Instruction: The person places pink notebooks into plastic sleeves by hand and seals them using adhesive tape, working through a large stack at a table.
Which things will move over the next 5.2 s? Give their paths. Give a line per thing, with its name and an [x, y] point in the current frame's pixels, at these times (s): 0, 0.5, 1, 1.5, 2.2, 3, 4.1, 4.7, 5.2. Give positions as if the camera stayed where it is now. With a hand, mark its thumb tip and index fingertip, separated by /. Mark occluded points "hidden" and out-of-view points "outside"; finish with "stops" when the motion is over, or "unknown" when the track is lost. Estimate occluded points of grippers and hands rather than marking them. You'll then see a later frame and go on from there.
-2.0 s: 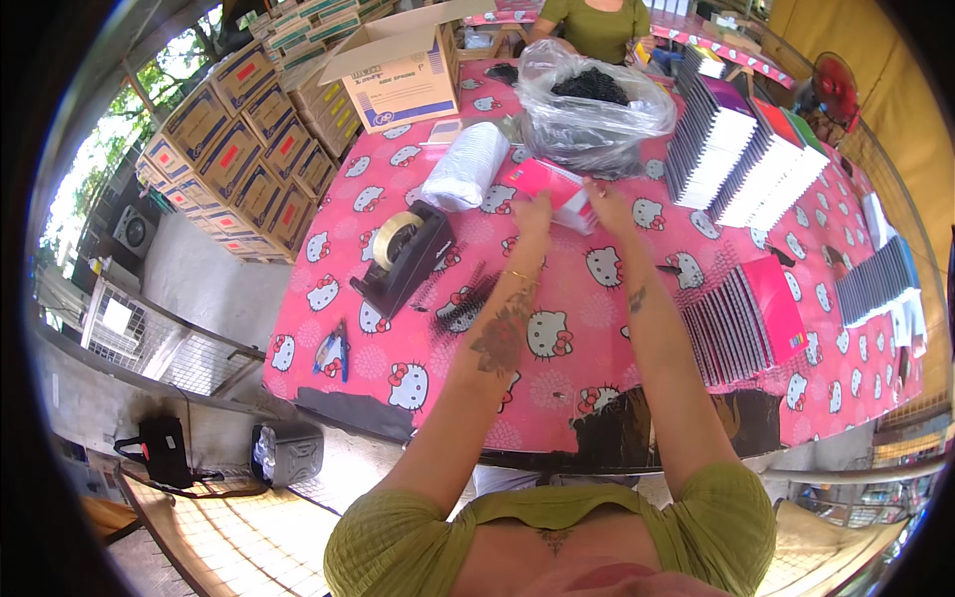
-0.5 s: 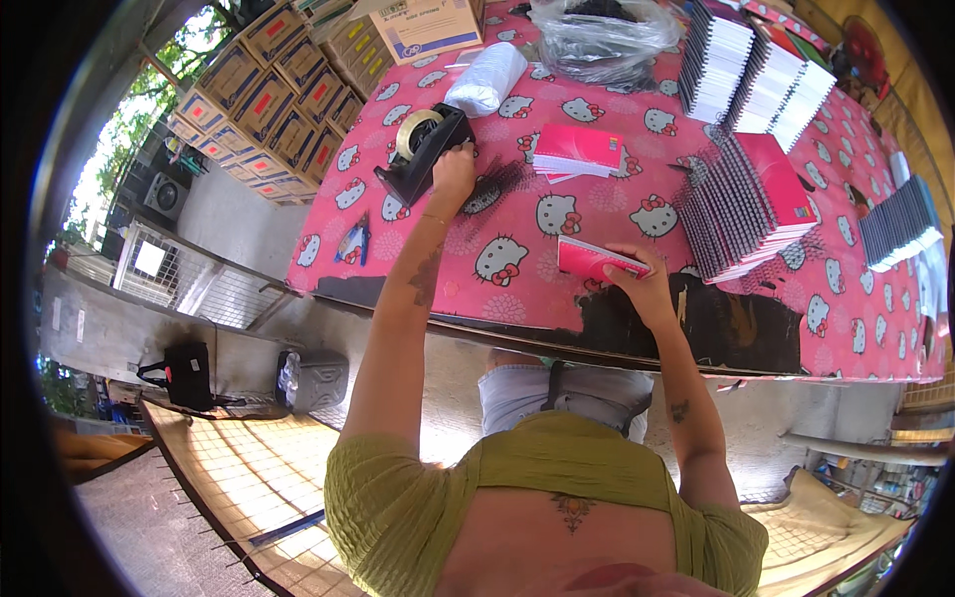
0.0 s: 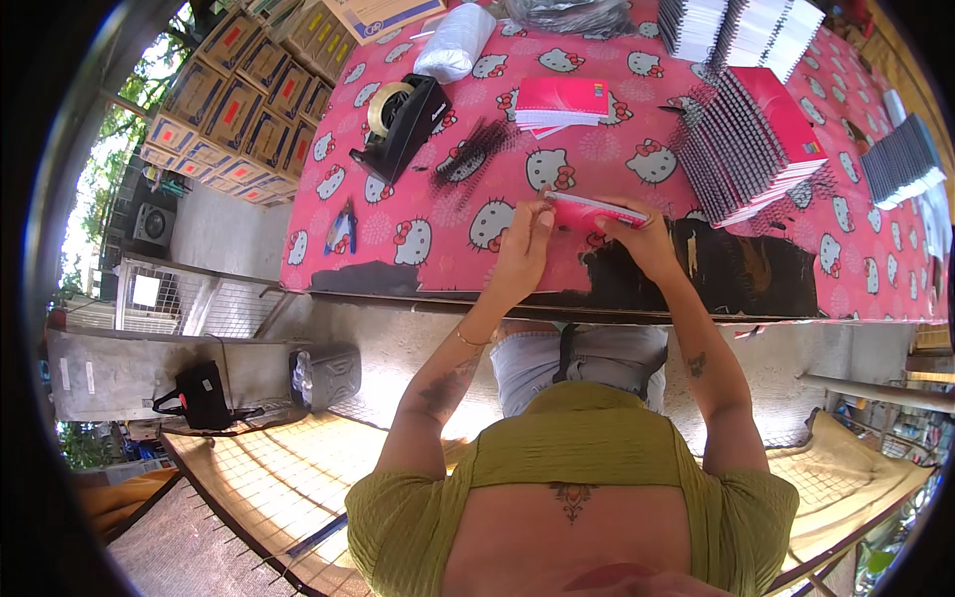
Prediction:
pink notebook: [591, 213] [595, 215] [593, 219] [603, 218] [592, 233] [595, 233] [592, 244] [600, 243] [767, 157]
black spiral coil: [525, 213] [516, 202] [522, 195] [561, 184] [581, 216] [594, 222] hidden [614, 226] [773, 140]
left hand: [537, 209]/[535, 196] [537, 201]/[534, 195] [547, 201]/[548, 190] [577, 237]/[565, 186] [597, 236]/[567, 170] [601, 279]/[589, 224] [602, 246]/[605, 224] [601, 250]/[611, 231] [728, 172]/[741, 138]
right hand: [599, 221]/[596, 204] [603, 220]/[600, 205] [603, 224]/[598, 208] [607, 218]/[603, 203] [590, 230]/[584, 214] [592, 250]/[585, 229] [598, 256]/[593, 229] [631, 245]/[638, 238] [790, 192]/[817, 163]

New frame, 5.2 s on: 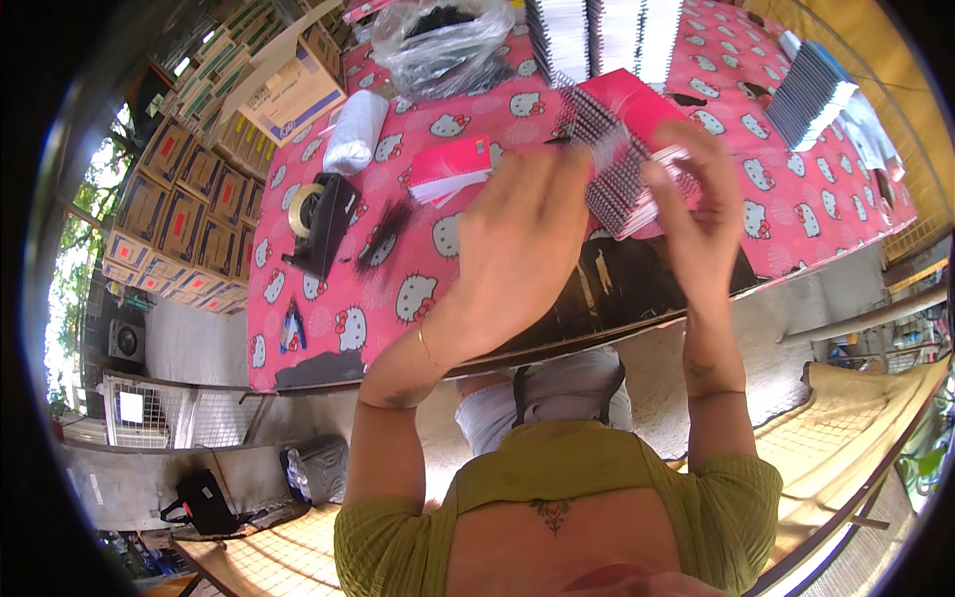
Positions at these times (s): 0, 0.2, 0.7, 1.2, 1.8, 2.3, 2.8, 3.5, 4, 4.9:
pink notebook: [604, 161] [647, 80] [635, 107] stops
pink notebook: [449, 160] [449, 160] [449, 160] [469, 178] [513, 262] [514, 261] [515, 262] [514, 264] [509, 274] [507, 294]
black spiral coil: [600, 143] [604, 133] [610, 116] stops
black spiral coil: hidden hidden hidden hidden hidden [440, 273] [440, 265] [460, 244] [472, 259] [496, 290]
left hand: [572, 191]/[571, 155] [649, 61]/[638, 22] [510, 103]/[504, 83] [459, 199]/[466, 178] [387, 239]/[380, 226] [455, 271]/[454, 257] [458, 262]/[457, 247] [487, 276]/[472, 237] [483, 269]/[483, 252] [523, 328]/[484, 276]
right hand: [645, 183]/[665, 141] [673, 126]/[691, 50] [680, 102]/[684, 62] [581, 237]/[587, 175] [526, 267]/[521, 249] [526, 265]/[521, 251] [527, 269]/[523, 255] [524, 264]/[520, 250] [522, 273]/[514, 259] [515, 297]/[505, 281]

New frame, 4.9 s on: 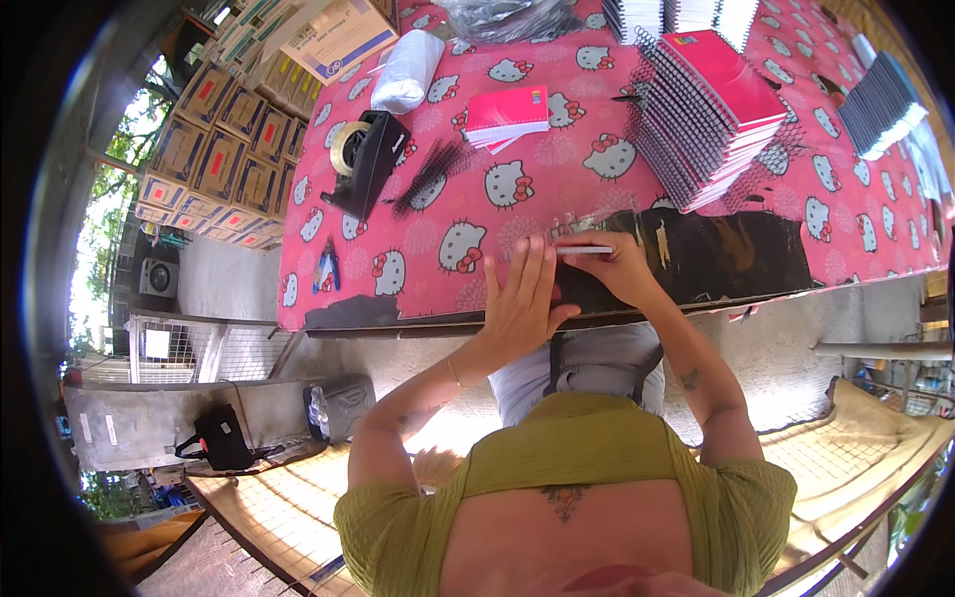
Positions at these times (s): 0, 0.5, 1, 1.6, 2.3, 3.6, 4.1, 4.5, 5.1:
pink notebook: [564, 252] [552, 247] [551, 245] [562, 250] [589, 220] [729, 73] stops
pink notebook: [507, 109] [507, 109] [507, 109] [507, 109] [507, 109] [516, 109] [573, 227] [569, 228] [564, 229]
black spiral coil: [554, 246] [549, 238] [550, 235] [568, 223] [597, 204] [704, 77] stops
black spiral coil: hidden hidden hidden hidden hidden hidden hidden [467, 204] [489, 222]
left hand: [576, 291]/[542, 230] [588, 293]/[553, 232] [594, 291]/[569, 228] [580, 253]/[579, 239] [563, 216]/[576, 196] [509, 125]/[512, 109] [454, 172]/[449, 166] [478, 199]/[476, 177] [506, 224]/[506, 212]
right hand: [571, 257]/[563, 238] [571, 261]/[564, 238] [573, 261]/[565, 235] [595, 257]/[589, 238] [651, 209]/[661, 188] [609, 215]/[605, 191] [590, 230]/[600, 200] [583, 238]/[576, 215] [581, 236]/[571, 216]

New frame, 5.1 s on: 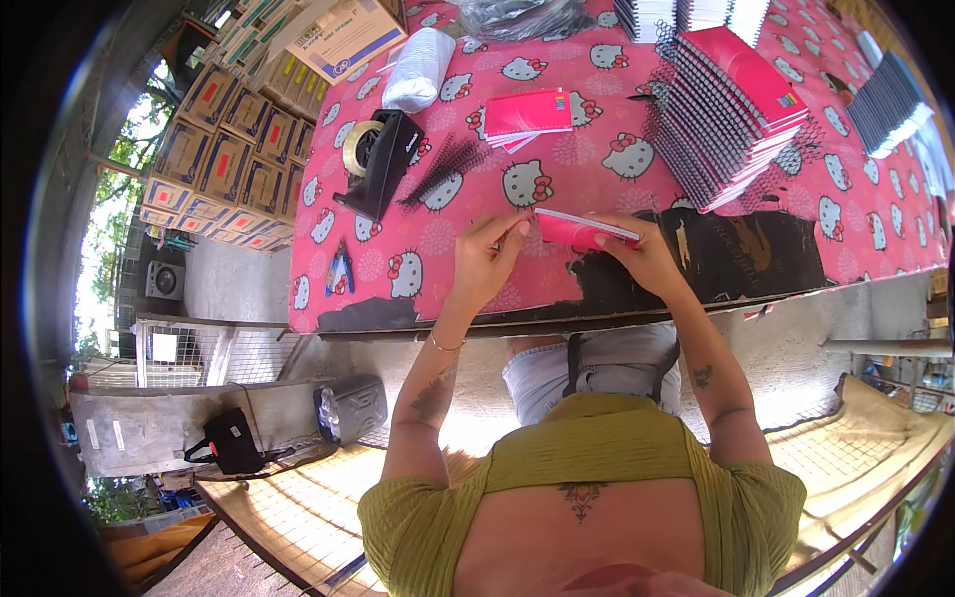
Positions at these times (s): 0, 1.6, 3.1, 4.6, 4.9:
pink notebook: [583, 231] [596, 237] [601, 241] [759, 78] [740, 57]
black spiral coil: [507, 225] [561, 206] hidden [730, 81] [727, 79]
left hand: [524, 227]/[524, 215] [602, 249]/[560, 179] [615, 247]/[611, 207] [730, 36]/[711, 17] [708, 25]/[686, 35]
right hand: [599, 238]/[589, 218] [594, 240]/[585, 219] [598, 251]/[591, 229] [793, 72]/[788, 47] [758, 70]/[749, 62]

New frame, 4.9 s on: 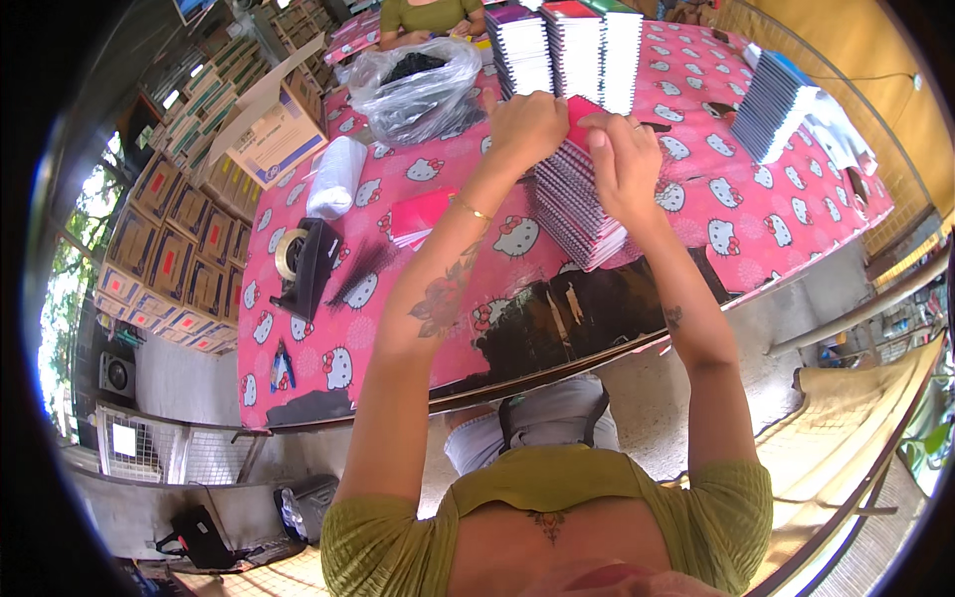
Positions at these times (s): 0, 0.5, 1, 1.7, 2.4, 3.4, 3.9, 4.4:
pink notebook: [421, 212] [418, 210] [494, 299] [487, 303] [491, 304] [504, 296] [497, 302] [496, 323]
black spiral coil: hidden hidden hidden [424, 311] [428, 300] [494, 273] [494, 282] hidden
left hand: [567, 101]/[552, 115] [420, 236]/[424, 214] [375, 251]/[371, 252] [434, 309]/[433, 301] [449, 304]/[447, 288] [515, 336]/[474, 279] [517, 327]/[476, 269] [500, 324]/[491, 278]
right hand: [598, 133]/[592, 128] [527, 248]/[524, 217] [520, 299]/[521, 268] [506, 306]/[497, 292] [509, 308]/[499, 295] [514, 302]/[506, 284] [504, 308]/[497, 300] [508, 319]/[500, 307]

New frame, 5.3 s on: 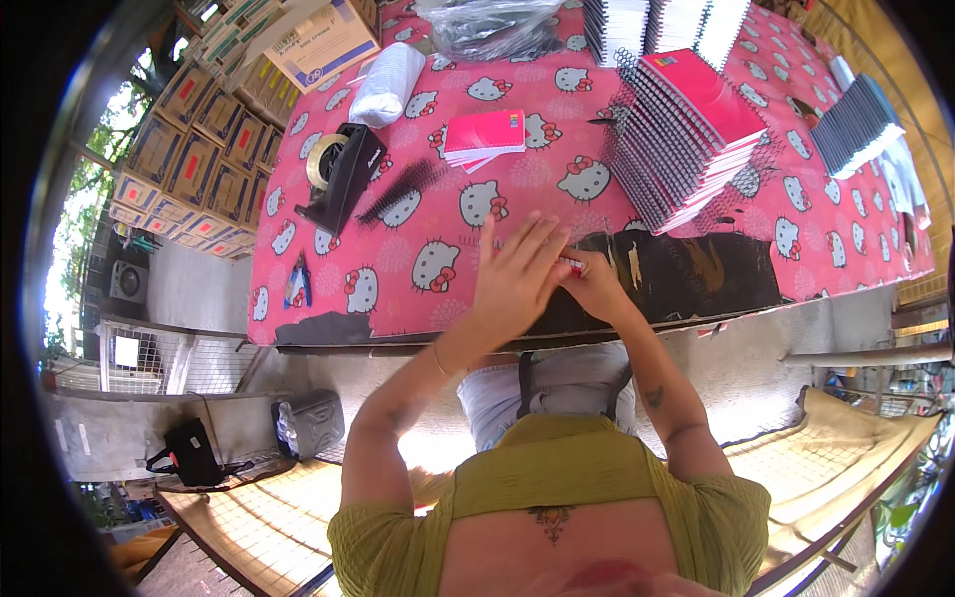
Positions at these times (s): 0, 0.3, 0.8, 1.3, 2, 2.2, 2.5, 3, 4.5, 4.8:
pink notebook: [555, 264] [551, 265] [569, 232] [702, 91] stops
pink notebook: [485, 131] [485, 131] [485, 131] [485, 131] [500, 141] [561, 245] [552, 240] [549, 239] [567, 234] [552, 241]
black spiral coil: hidden [569, 250] [576, 220] [675, 96] stops
black spiral coil: hidden hidden hidden hidden hidden hidden hidden [471, 234] [536, 202] [537, 218]
left hand: [565, 278]/[562, 236] [558, 260]/[565, 248] [550, 230]/[556, 213] [677, 112]/[699, 105] [491, 170]/[501, 146] [529, 216]/[536, 195] [390, 180]/[383, 178] [487, 235]/[487, 221] [562, 273]/[529, 203] [565, 273]/[530, 202]
right hand: [552, 273]/[545, 251] [587, 261]/[580, 246] [620, 235]/[628, 217] [745, 134]/[746, 108] [605, 233]/[609, 200] [578, 241]/[585, 206] [567, 245]/[567, 226] [564, 242]/[557, 225] [569, 241]/[564, 219] [557, 246]/[551, 216]

